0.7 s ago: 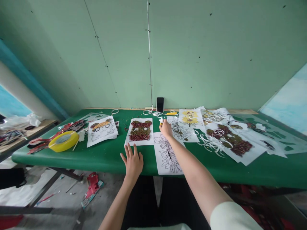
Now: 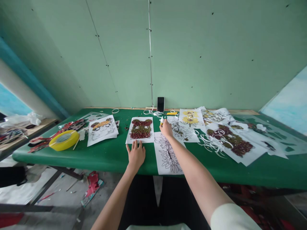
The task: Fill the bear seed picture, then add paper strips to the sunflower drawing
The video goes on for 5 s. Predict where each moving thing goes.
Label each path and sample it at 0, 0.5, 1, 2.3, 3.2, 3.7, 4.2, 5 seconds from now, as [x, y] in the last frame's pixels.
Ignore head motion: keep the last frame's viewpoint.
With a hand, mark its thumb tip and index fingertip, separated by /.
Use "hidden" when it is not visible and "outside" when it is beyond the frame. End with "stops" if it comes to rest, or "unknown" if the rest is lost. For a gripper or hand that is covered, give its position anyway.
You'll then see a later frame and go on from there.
bear seed picture: [141, 130] [141, 128] [140, 127] [132, 122] stops
sunflower line drawing with black stem: [168, 154] [168, 154] [168, 154] [168, 154] [168, 154] [168, 154] [169, 153] [158, 141]
left hand: [142, 147]/[141, 141] [142, 144]/[141, 138] [142, 141]/[140, 138] [135, 133]/[133, 130] [140, 134]/[141, 129] [154, 142]/[157, 139] [153, 141]/[156, 139] [144, 128]/[145, 132]
right hand: [161, 125]/[161, 123] [161, 125]/[161, 122] [161, 125]/[161, 122] [161, 125]/[161, 123] [161, 125]/[162, 122] [162, 125]/[162, 122] [161, 125]/[163, 121] [165, 123]/[168, 120]

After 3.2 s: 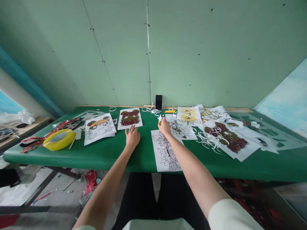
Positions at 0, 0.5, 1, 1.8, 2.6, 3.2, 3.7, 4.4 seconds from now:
sunflower line drawing with black stem: [166, 151] [166, 151] [167, 151] [156, 139] [158, 139] [156, 141] stops
small glue bottle: [160, 119] [161, 120] [161, 119] [166, 119] [164, 121] [167, 120] [167, 120] [163, 120]
left hand: [138, 132]/[139, 128] [152, 140]/[155, 137] [151, 139]/[154, 137] [143, 126]/[143, 130] [150, 126]/[152, 125] [150, 127]/[154, 125] [147, 127]/[153, 125] [147, 126]/[152, 128]
right hand: [159, 123]/[160, 120] [160, 123]/[161, 120] [160, 123]/[161, 119] [163, 121]/[166, 118] [162, 124]/[164, 121] [165, 123]/[167, 120] [166, 122]/[168, 120] [162, 123]/[163, 121]

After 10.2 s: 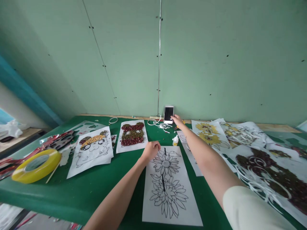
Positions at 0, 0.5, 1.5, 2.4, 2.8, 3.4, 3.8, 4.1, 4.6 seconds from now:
right hand: [169, 117]/[171, 118] [171, 121]/[170, 118] [171, 116]/[171, 118] [169, 120]/[169, 118] [171, 117]/[170, 118] [172, 117]/[172, 110] [172, 117]/[172, 111] [173, 115]/[172, 117] [172, 114]/[173, 121]

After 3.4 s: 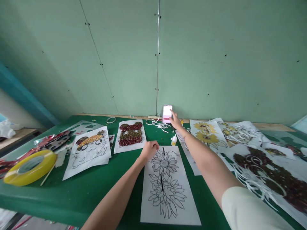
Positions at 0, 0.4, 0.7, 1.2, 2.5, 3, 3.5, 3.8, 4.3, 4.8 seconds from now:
right hand: [170, 117]/[171, 110] [170, 117]/[170, 110] [171, 114]/[171, 116] [171, 114]/[172, 120] [171, 116]/[171, 120] [169, 117]/[171, 118] [161, 115]/[171, 113] [163, 116]/[172, 114] [163, 116]/[172, 113] [176, 115]/[182, 111]

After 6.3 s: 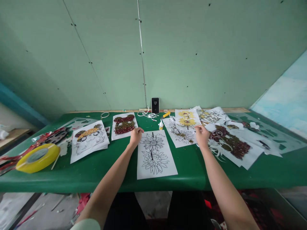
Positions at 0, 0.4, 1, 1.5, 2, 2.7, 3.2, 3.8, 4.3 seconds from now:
thin white tape roll: [105, 115] [105, 115] [105, 115] [105, 115] [105, 115] [114, 113] [123, 110] [125, 167] [159, 187]
left hand: [139, 132]/[144, 133] [139, 133]/[144, 133] [133, 129]/[137, 129] [110, 117]/[113, 112] [111, 119]/[109, 115] [107, 118]/[108, 110] [119, 110]/[112, 96] [126, 149]/[134, 124] [165, 175]/[175, 149]
right hand: [197, 128]/[195, 128] [198, 128]/[196, 128] [189, 154]/[187, 153] [190, 154]/[188, 153] [189, 154]/[187, 153] [189, 153]/[187, 152] [189, 153]/[187, 153] [188, 153]/[186, 154] [155, 144]/[153, 146]

